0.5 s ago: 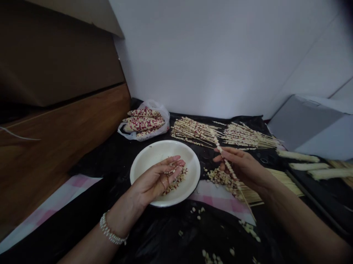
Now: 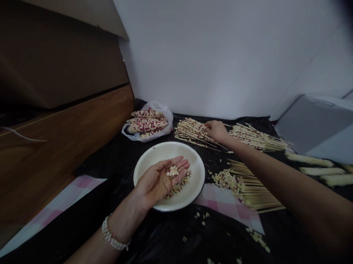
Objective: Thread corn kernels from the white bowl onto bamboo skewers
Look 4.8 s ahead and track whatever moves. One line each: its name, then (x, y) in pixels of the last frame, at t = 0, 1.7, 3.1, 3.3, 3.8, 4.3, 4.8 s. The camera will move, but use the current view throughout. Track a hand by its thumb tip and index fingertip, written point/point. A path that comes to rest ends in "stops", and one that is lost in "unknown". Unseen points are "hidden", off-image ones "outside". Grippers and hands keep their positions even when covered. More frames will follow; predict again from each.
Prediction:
bamboo skewer: hidden hidden (207, 178) (208, 185) (207, 187) stops
handful of corn kernels: (173, 172) hidden (180, 162) (180, 163) (181, 164) (181, 164) (177, 162)
left hand: (174, 164)/(181, 158) (183, 192)/(185, 198) (180, 165)/(182, 160) (180, 165)/(182, 160) (181, 166)/(183, 161) (183, 168)/(182, 163) (182, 167)/(185, 163)
right hand: (203, 129)/(204, 124) (261, 193)/(257, 196) (196, 174)/(185, 170) (194, 176)/(181, 172) (193, 175)/(183, 175) (192, 175)/(184, 176) (190, 176)/(185, 182)

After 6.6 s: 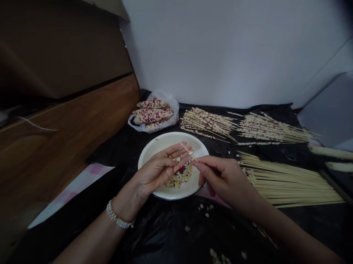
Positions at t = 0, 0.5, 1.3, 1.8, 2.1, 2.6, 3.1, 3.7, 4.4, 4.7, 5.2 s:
bamboo skewer: (208, 175) (208, 177) (206, 180) (206, 181) (206, 181) (207, 184) (207, 185) (225, 166) (221, 172) stops
handful of corn kernels: (177, 158) (179, 151) (177, 150) (178, 151) (178, 151) (178, 151) (179, 153) hidden hidden hidden (159, 163)
left hand: (179, 167)/(186, 146) (180, 155)/(181, 144) (175, 151)/(176, 142) (179, 153)/(180, 145) (177, 151)/(182, 146) (175, 150)/(177, 145) (183, 158)/(186, 154) (181, 156)/(184, 145) unknown
right hand: (198, 166)/(197, 179) (198, 168)/(203, 184) (195, 171)/(198, 186) (193, 171)/(198, 187) (193, 169)/(199, 185) (194, 171)/(198, 187) (194, 173)/(198, 189) (212, 153)/(211, 166) (208, 163)/(211, 174) stops

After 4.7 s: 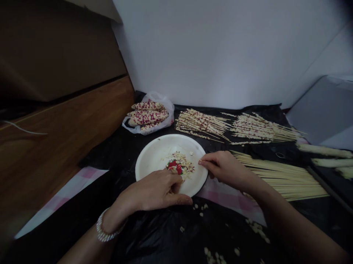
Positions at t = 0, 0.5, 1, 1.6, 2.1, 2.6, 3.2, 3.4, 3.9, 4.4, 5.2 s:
bamboo skewer: (215, 172) (214, 171) (211, 172) (208, 179) (208, 179) (208, 179) (206, 182) stops
handful of corn kernels: hidden (154, 165) (165, 161) (167, 161) (167, 161) (166, 160) (164, 160) (164, 161) stops
left hand: (192, 200)/(178, 196) (162, 145)/(157, 163) (164, 152)/(174, 145) (166, 152)/(175, 145) (171, 157)/(176, 147) (167, 155)/(176, 147) (169, 153)/(169, 146) (168, 153)/(169, 146) (165, 154)/(166, 146) stops
right hand: (202, 163)/(207, 174) (203, 163)/(206, 174) (202, 166)/(205, 178) (198, 173)/(207, 187) (198, 173)/(206, 188) (198, 173)/(206, 187) (196, 175)/(206, 191) (196, 175)/(206, 191) (197, 176)/(206, 192) (196, 176)/(207, 192) (194, 175)/(206, 192)

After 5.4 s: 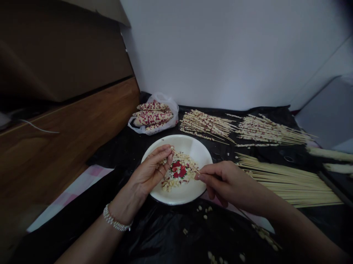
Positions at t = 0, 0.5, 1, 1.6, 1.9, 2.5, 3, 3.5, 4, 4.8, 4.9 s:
handful of corn kernels: (166, 161) (166, 163) (170, 166) (171, 162) (171, 162) (168, 162) (168, 163) (169, 165) (170, 165) (174, 162) (173, 162)
left hand: (170, 153)/(168, 146) (171, 152)/(173, 146) (177, 158)/(178, 152) (174, 155)/(179, 146) (171, 153)/(180, 146) (172, 154)/(175, 147) (172, 154)/(174, 147) (174, 156)/(178, 150) (176, 156)/(179, 151) (174, 169)/(182, 147) (175, 173)/(182, 146)
right hand: (199, 178)/(210, 196) (198, 176)/(208, 193) (195, 174)/(202, 191) (199, 175)/(210, 191) (200, 175)/(210, 191) (200, 176)/(211, 194) (201, 179)/(212, 195) (204, 179)/(215, 196) (202, 176)/(212, 192) (199, 170)/(207, 186) (200, 169)/(209, 186)

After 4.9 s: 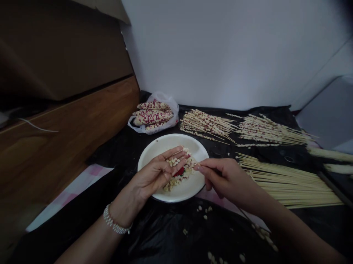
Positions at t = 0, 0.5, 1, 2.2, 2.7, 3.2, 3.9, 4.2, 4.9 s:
bamboo skewer: (213, 181) (214, 180) (210, 183) (209, 187) (212, 184) (210, 185) (207, 187) (207, 188) (213, 187)
left hand: (175, 173)/(182, 146) (174, 153)/(180, 147) (173, 154)/(177, 145) (172, 152)/(174, 146) (174, 156)/(177, 149) (173, 153)/(176, 147) (172, 151)/(175, 147) (175, 153)/(177, 148) (182, 147)/(183, 143)
right hand: (200, 169)/(209, 186) (202, 169)/(208, 185) (200, 176)/(210, 193) (198, 176)/(207, 195) (205, 178)/(216, 195) (200, 176)/(210, 192) (196, 175)/(203, 191) (194, 175)/(201, 192) (216, 191)/(210, 209)

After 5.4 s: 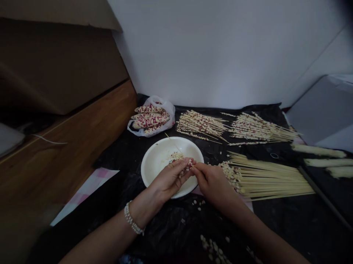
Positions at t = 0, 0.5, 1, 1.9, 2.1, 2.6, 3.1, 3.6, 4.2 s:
bamboo skewer: (192, 166) (199, 164) (200, 165) (219, 160) (219, 166) (218, 166) (218, 161) (221, 161) (216, 158)
handful of corn kernels: (189, 166) hidden hidden (173, 157) (177, 158) (180, 162) (176, 157) (177, 157) (177, 154)
left hand: (188, 160)/(190, 158) (181, 158)/(185, 149) (192, 157)/(190, 160) (181, 150)/(179, 153) (183, 151)/(182, 152) (187, 149)/(187, 157) (178, 148)/(185, 145) (179, 150)/(185, 146) (185, 158)/(187, 145)
right hand: (194, 168)/(192, 177) (199, 166)/(196, 172) (200, 167)/(196, 171) (219, 164)/(213, 166) (221, 166)/(215, 167) (214, 170)/(212, 155) (216, 160)/(207, 157) (213, 154)/(207, 155) (217, 160)/(207, 162)

